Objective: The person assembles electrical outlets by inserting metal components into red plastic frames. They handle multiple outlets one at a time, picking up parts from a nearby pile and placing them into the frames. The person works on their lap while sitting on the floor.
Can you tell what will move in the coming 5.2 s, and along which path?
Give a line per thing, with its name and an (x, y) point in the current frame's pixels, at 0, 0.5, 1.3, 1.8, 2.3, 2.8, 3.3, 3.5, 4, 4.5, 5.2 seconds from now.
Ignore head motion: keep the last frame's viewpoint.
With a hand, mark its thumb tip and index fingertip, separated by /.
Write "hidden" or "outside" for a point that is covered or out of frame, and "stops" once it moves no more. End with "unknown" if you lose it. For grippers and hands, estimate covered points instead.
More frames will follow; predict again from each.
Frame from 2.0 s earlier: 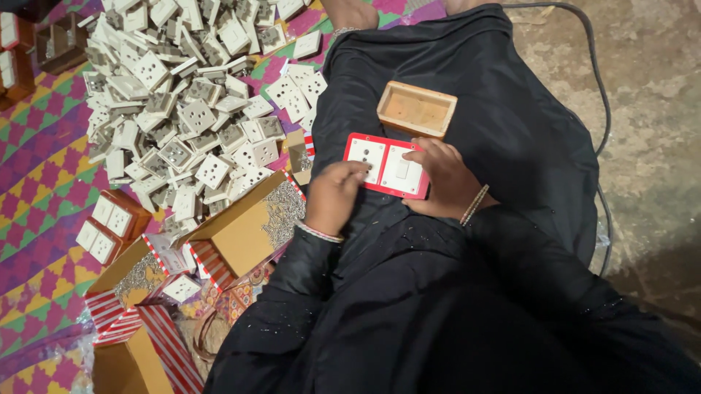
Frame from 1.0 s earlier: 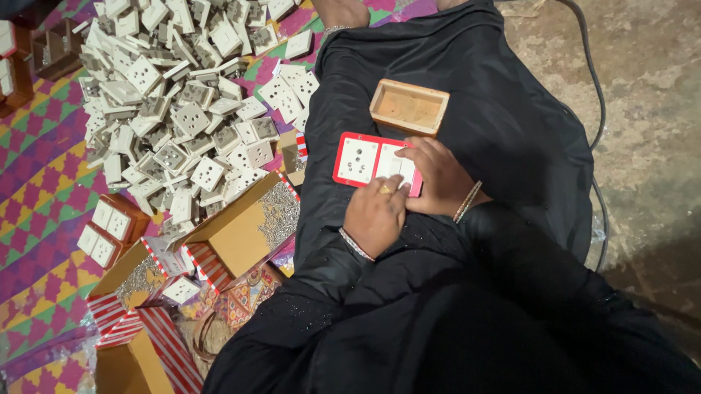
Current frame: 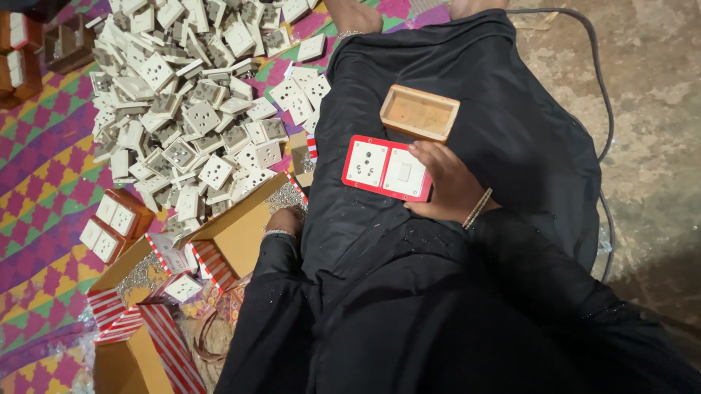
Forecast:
red faceplate with white socket and switch: (387, 169) (387, 169) (389, 166) (389, 168) (393, 151) (388, 164) (398, 166) (401, 164) (403, 160) (400, 172) (406, 175)
left hand: (301, 217)/(298, 215) (294, 176)/(291, 178) (418, 152)/(412, 152) (421, 179)/(423, 167) (393, 190)/(395, 197) (396, 188)/(396, 192) (400, 186)/(399, 191) (404, 183)/(402, 188) (404, 182)/(402, 186) (403, 188)/(402, 195) (306, 171)/(308, 169)
right hand: (410, 205)/(411, 148) (409, 204)/(414, 144) (407, 202)/(419, 137) (406, 201)/(417, 138) (407, 188)/(438, 135) (401, 203)/(417, 151) (396, 208)/(398, 173) (399, 203)/(401, 169) (399, 202)/(403, 171) (406, 199)/(411, 176) (429, 181)/(417, 169)

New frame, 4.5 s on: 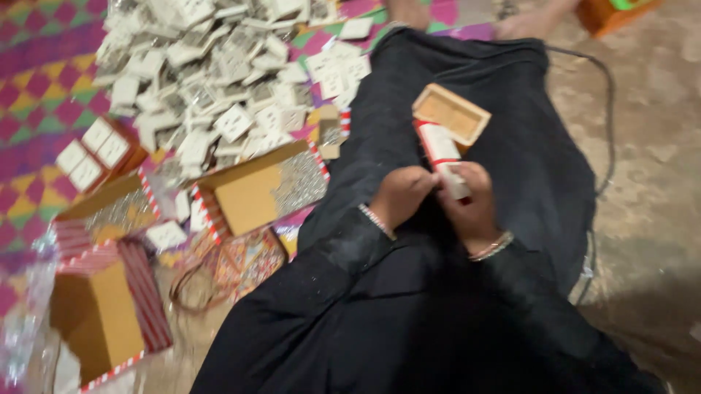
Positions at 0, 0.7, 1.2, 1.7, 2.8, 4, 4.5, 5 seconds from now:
left hand: (436, 180)/(432, 186) (329, 143)/(331, 142) (332, 139)/(335, 125) (321, 127)/(322, 127) (364, 163)/(367, 162) (435, 160)/(434, 157) (441, 158)/(433, 159) (440, 158)/(437, 157)
right hand: (441, 190)/(456, 168) (467, 178)/(454, 165) (470, 174)/(458, 164) (470, 170)/(458, 156) (467, 167)/(453, 156) (463, 170)/(441, 160) stops

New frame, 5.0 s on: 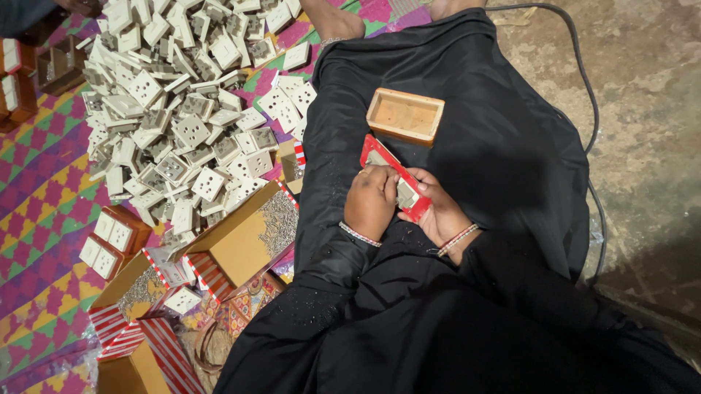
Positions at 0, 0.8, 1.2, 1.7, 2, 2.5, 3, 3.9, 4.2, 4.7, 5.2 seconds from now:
left hand: (395, 175)/(392, 175) (396, 176)/(394, 177) (396, 176)/(393, 179) (396, 178)/(391, 179) (396, 179)/(394, 180) (390, 181)/(392, 179) (395, 179)/(389, 184) (387, 189)/(400, 181) (390, 191)/(403, 186) (388, 193)/(401, 184) (394, 181)/(388, 180)

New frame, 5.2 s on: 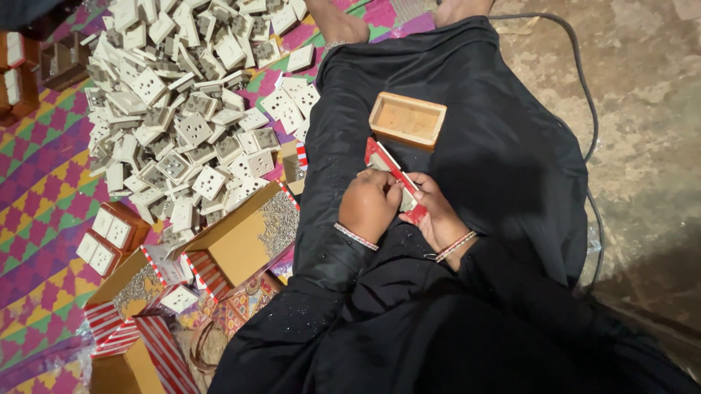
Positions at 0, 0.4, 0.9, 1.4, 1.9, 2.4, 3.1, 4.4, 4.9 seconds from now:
right hand: (418, 189)/(406, 177) (420, 190)/(407, 178) (418, 192)/(405, 179) (416, 194)/(404, 180) (415, 194)/(402, 180) (416, 194)/(403, 180) (415, 195)/(403, 180) (437, 178)/(416, 168) (437, 182)/(412, 171)

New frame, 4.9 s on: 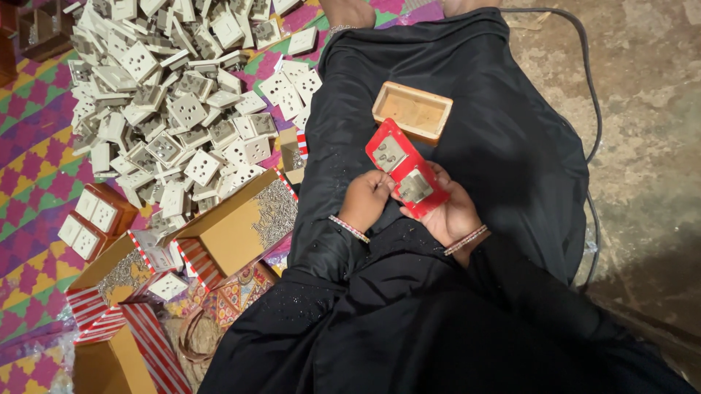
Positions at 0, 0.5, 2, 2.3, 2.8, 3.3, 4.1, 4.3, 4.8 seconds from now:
left hand: (391, 182)/(392, 188) (394, 183)/(393, 181) (388, 179)/(389, 173) (390, 183)/(391, 175) (389, 182)/(390, 174) (299, 146)/(300, 142) (307, 156)/(307, 155) (304, 165)/(304, 164) (321, 144)/(322, 145)
right hand: (442, 177)/(416, 164) (445, 174)/(420, 160) (449, 174)/(422, 160) (449, 175)/(422, 160) (448, 176)/(423, 161) (445, 181)/(423, 165) (433, 180)/(413, 169) (433, 181)/(414, 170) (427, 181)/(412, 170)

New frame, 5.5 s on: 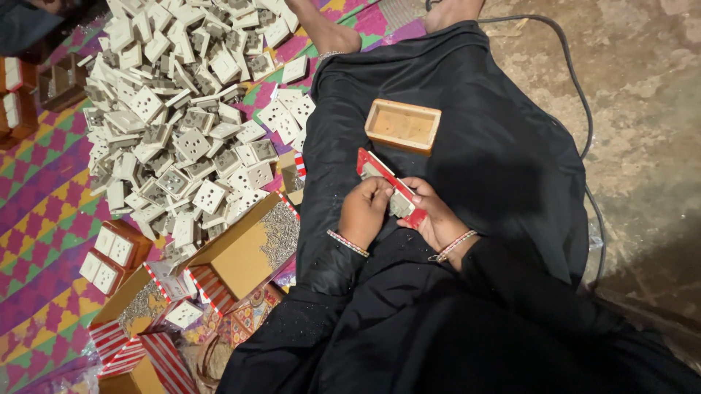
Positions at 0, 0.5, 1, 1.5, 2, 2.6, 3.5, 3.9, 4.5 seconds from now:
left hand: (388, 189)/(389, 189) (389, 185)/(386, 183) (395, 188)/(391, 187) (392, 190)/(389, 189) (392, 188)/(389, 187) (392, 189)/(388, 189) (386, 198)/(393, 189) (386, 200)/(395, 185) (395, 211)/(399, 211)
right hand: (416, 194)/(401, 184) (416, 194)/(402, 182) (415, 195)/(401, 184) (415, 194)/(400, 183) (414, 195)/(401, 184) (414, 196)/(401, 184) (414, 194)/(402, 182) (414, 199)/(405, 182) (393, 228)/(394, 192)

